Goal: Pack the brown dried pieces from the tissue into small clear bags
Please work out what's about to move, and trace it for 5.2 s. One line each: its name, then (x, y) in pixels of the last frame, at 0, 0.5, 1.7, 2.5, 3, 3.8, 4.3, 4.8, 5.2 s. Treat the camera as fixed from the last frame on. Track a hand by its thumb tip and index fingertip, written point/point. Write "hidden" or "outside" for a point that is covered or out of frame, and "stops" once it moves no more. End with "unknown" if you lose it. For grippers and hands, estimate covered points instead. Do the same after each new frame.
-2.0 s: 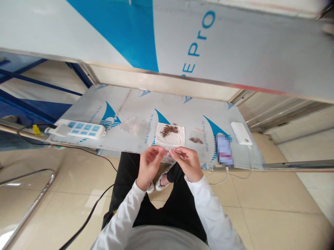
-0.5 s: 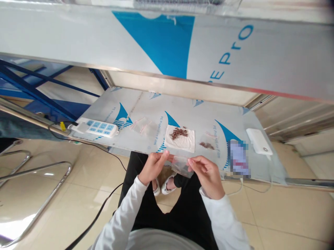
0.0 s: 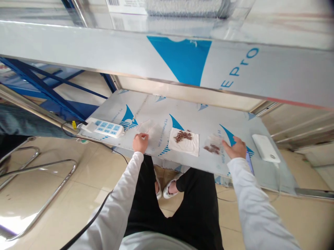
small clear zip bag: (146, 134) (169, 151) (175, 169) (163, 167) (164, 167) (179, 150) (183, 151) (180, 153) (174, 155)
left hand: (148, 135)/(147, 135) (168, 153)/(168, 149) (181, 177)/(182, 156) (174, 169)/(168, 156) (174, 168)/(171, 157) (186, 150)/(184, 142) (188, 153)/(190, 141) (190, 154)/(187, 141) (182, 155)/(179, 142)
right hand: (222, 139)/(230, 136) (175, 148)/(171, 144) (177, 168)/(172, 166) (189, 139)/(187, 137) (189, 138)/(188, 137) (194, 136)/(195, 137) (185, 149)/(184, 146) (183, 152)/(179, 148) (187, 143)/(186, 141)

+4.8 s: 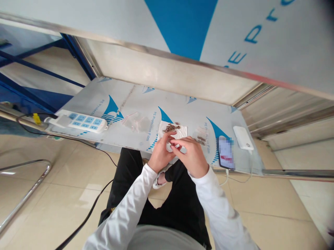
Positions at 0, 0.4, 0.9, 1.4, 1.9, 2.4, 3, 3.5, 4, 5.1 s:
small clear zip bag: (170, 147) (162, 149) (156, 148) (159, 148) (157, 149) (152, 148) (148, 155) (165, 164) (171, 162) (180, 163)
left hand: (179, 147)/(177, 134) (171, 148)/(168, 135) (165, 149)/(161, 137) (167, 148)/(164, 136) (165, 148)/(161, 137) (160, 146)/(155, 137) (157, 152)/(153, 143) (172, 167)/(169, 148) (168, 158)/(167, 158) (179, 157)/(178, 157)
right hand: (173, 146)/(169, 142) (176, 136)/(175, 134) (174, 131)/(174, 133) (173, 134)/(171, 133) (178, 129)/(177, 129) (174, 137)/(173, 134) (165, 148)/(164, 147) (173, 164)/(171, 165) (178, 162)/(179, 150) (182, 157)/(179, 159)

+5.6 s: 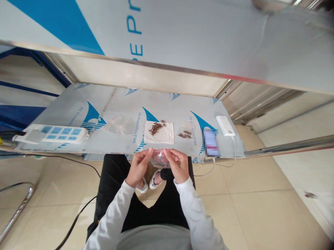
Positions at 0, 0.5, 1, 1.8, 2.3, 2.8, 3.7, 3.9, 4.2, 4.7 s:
small clear zip bag: (159, 158) (186, 128) stops
small clear zip bag: hidden hidden (115, 130) (141, 153) (143, 158) (150, 162) (139, 163) (136, 161) (136, 160) (141, 156)
left hand: (153, 150)/(159, 153) (115, 137)/(112, 135) (121, 133)/(120, 134) (144, 152)/(146, 150) (144, 157)/(147, 155) (147, 162)/(146, 169) (148, 164)/(144, 156) (144, 161)/(140, 154) (144, 160)/(140, 154) (154, 159)/(144, 147)
right hand: (165, 150)/(162, 153) (191, 121)/(201, 120) (167, 161)/(170, 152) (146, 155)/(141, 147) (145, 160)/(143, 153) (155, 159)/(147, 156) (162, 121)/(161, 120) (162, 120)/(161, 120) (165, 119)/(163, 119) (148, 148)/(148, 143)

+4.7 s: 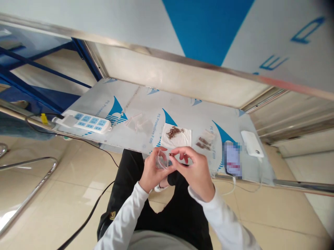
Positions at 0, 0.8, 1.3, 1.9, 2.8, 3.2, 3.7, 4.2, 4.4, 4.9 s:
small clear zip bag: (162, 160) (160, 164) (158, 161) (156, 161) (159, 162) (155, 161) (169, 166) (177, 164) (176, 171) (177, 173)
left hand: (175, 166)/(166, 152) (168, 163)/(164, 160) (165, 161)/(161, 157) (163, 160)/(159, 156) (166, 161)/(163, 158) (162, 159)/(159, 157) (176, 169)/(174, 161) (175, 166)/(174, 165) (175, 169)/(174, 167) (177, 172)/(176, 170)
right hand: (173, 154)/(173, 149) (183, 131)/(182, 130) (183, 131)/(182, 129) (187, 128)/(185, 127) (172, 144)/(171, 143) (174, 137)/(174, 137) (168, 170)/(169, 173) (184, 172)/(184, 163) (182, 172)/(180, 172) (182, 174)/(180, 173)

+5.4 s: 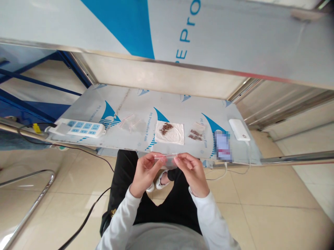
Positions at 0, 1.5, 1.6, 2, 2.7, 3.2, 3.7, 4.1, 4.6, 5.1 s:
small clear zip bag: (170, 161) (170, 162) (170, 161) (171, 159) (196, 131) stops
small clear zip bag: hidden hidden hidden hidden (131, 122) (156, 147) (157, 165) (161, 169) (149, 167) (147, 163)
left hand: (166, 159)/(166, 158) (168, 156)/(169, 158) (169, 156)/(171, 159) (167, 151)/(171, 153) (136, 125)/(135, 123) (151, 147)/(155, 142) (155, 166)/(153, 165) (167, 178)/(166, 152) (160, 166)/(155, 162) (156, 162)/(152, 160)
right hand: (175, 160)/(174, 159) (171, 156)/(170, 155) (172, 155)/(172, 157) (175, 150)/(170, 149) (202, 126)/(209, 122) (154, 142)/(153, 137) (162, 167)/(154, 166) (164, 167)/(160, 167) (164, 134)/(164, 131) (168, 133)/(165, 132)

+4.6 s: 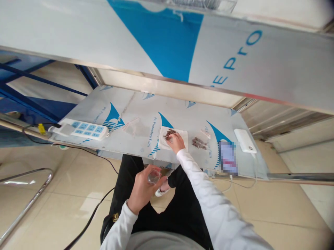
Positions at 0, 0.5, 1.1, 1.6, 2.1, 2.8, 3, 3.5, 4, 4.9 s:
small clear zip bag: (153, 177) (151, 172) (148, 171) (154, 156) (166, 156) (152, 167) (150, 166) (151, 166) (150, 167) (159, 165)
left hand: (164, 177)/(160, 172) (160, 172)/(157, 169) (158, 169)/(155, 166) (163, 156)/(159, 151) (171, 158)/(170, 155) (161, 163)/(157, 160) (159, 163)/(155, 160) (159, 162)/(157, 160) (159, 163)/(156, 161) (163, 164)/(164, 159)
right hand: (169, 141)/(168, 138) (172, 139)/(169, 138) (173, 138)/(171, 137) (175, 137)/(174, 134) (167, 156)/(162, 150) (175, 139)/(175, 138) (175, 138)/(174, 138) (177, 138)/(175, 137) (177, 139)/(174, 138) (158, 164)/(155, 162)

